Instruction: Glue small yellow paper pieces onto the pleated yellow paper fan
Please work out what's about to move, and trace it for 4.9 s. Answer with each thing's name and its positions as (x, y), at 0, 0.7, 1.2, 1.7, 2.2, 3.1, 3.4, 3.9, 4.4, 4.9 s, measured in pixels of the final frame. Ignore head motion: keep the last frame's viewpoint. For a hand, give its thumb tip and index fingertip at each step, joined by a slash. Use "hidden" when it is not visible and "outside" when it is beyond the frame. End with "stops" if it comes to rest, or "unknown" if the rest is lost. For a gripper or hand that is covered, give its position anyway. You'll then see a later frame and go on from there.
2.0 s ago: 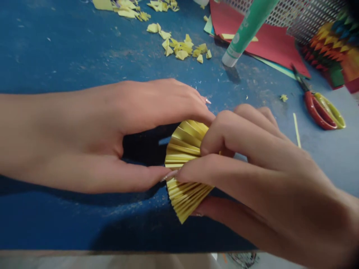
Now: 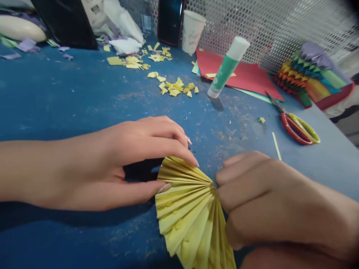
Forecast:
pleated yellow paper fan: (190, 213) (194, 217) (199, 205) (192, 201) (193, 203) (189, 166) (191, 153) (198, 163) (194, 166) (191, 167)
left hand: (167, 169)/(194, 166) (178, 186)/(192, 159) (171, 172)/(196, 162) (173, 173)/(194, 164) (172, 173)/(197, 163) (169, 160)/(192, 144) (178, 184)/(198, 139) (174, 170)/(191, 162) (167, 170)/(186, 160) (172, 174)/(182, 164)
right hand: outside/(245, 260) (242, 232)/(225, 257) (238, 188)/(248, 219) (229, 202)/(207, 228) (225, 201)/(225, 230) (219, 183)/(209, 188) (232, 169)/(220, 178) (227, 176)/(213, 181) (215, 170)/(212, 173) (216, 171)/(208, 172)

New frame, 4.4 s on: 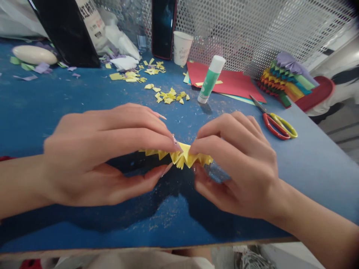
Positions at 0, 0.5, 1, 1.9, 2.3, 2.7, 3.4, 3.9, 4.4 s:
pleated yellow paper fan: (182, 155) (180, 155) (176, 155) (177, 158) (180, 165) (175, 165) (177, 165) stops
left hand: (163, 159)/(175, 149) (166, 161)/(173, 153) (161, 160)/(169, 155) (157, 160)/(166, 160) (159, 167)/(165, 176) (161, 169)/(167, 171) (161, 171)/(165, 172) (159, 172)/(165, 174) (158, 173)/(163, 174)
right hand: (198, 156)/(196, 159) (198, 157)/(192, 158) (188, 162)/(186, 160) (196, 166)/(198, 169) (199, 174)/(203, 174) (184, 174)/(184, 174) (193, 176)/(191, 187) (194, 180)/(198, 192) (192, 180)/(198, 194)

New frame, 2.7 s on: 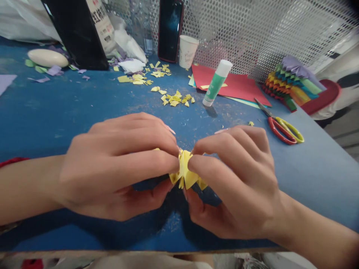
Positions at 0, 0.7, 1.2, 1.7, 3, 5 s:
left hand: (171, 173)/(177, 174) (171, 174)/(175, 175) (169, 175)/(175, 178) (168, 176)/(174, 178) (169, 178)/(174, 182) (162, 190)/(166, 179)
right hand: (193, 178)/(194, 178) (203, 180)/(200, 191) (205, 184)/(208, 197) (203, 185)/(207, 199) (193, 189)/(196, 192) (202, 183)/(195, 198)

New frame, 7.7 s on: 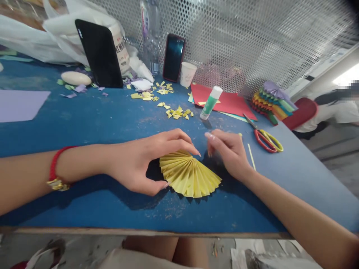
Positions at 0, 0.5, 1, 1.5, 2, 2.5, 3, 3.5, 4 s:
green and white glue stick: (211, 103) (209, 102) (201, 103) (193, 108) (201, 110) (208, 85) (200, 104) (197, 109) (193, 110)
small yellow paper piece: (187, 117) (187, 117) (187, 117) (188, 126) (189, 127) (189, 127) (189, 127) (187, 128) hidden
left hand: (166, 181)/(203, 157) (157, 185)/(199, 164) (174, 149)/(190, 143) (173, 132)/(180, 127) (169, 129)/(185, 128) (171, 130)/(186, 129) stops
right hand: (207, 132)/(213, 155) (195, 93)/(201, 98) (192, 107)/(194, 104) (185, 122)/(187, 116) (208, 118)/(199, 111) (202, 90)/(209, 79) (188, 102)/(197, 104) (187, 109)/(194, 103) (184, 111)/(189, 104)

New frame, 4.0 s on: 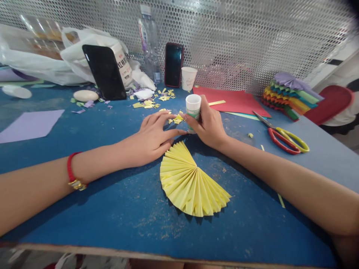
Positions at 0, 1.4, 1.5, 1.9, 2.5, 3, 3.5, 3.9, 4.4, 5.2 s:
green and white glue stick: (193, 113) (209, 104) (212, 103) (210, 106) (204, 108) (215, 97) (214, 100) (200, 109) (195, 113) (193, 112)
small yellow paper piece: hidden (184, 123) (188, 124) (187, 121) (185, 122) (192, 124) (190, 131) (191, 132) hidden hidden
left hand: (171, 138)/(187, 134) (181, 124)/(183, 127) (185, 118)/(186, 127) (184, 116)/(186, 129) (186, 119)/(186, 131) (188, 128)/(191, 129) (187, 134)/(189, 129) (187, 136)/(184, 136) (185, 135)/(186, 138) (186, 134)/(187, 138)
right hand: (183, 115)/(188, 107) (196, 107)/(205, 101) (198, 108)/(206, 101) (194, 111)/(199, 101) (189, 115)/(196, 103) (206, 93)/(215, 99) (206, 94)/(213, 101) (188, 105)/(199, 108) (184, 112)/(192, 110) (183, 112)/(189, 109)

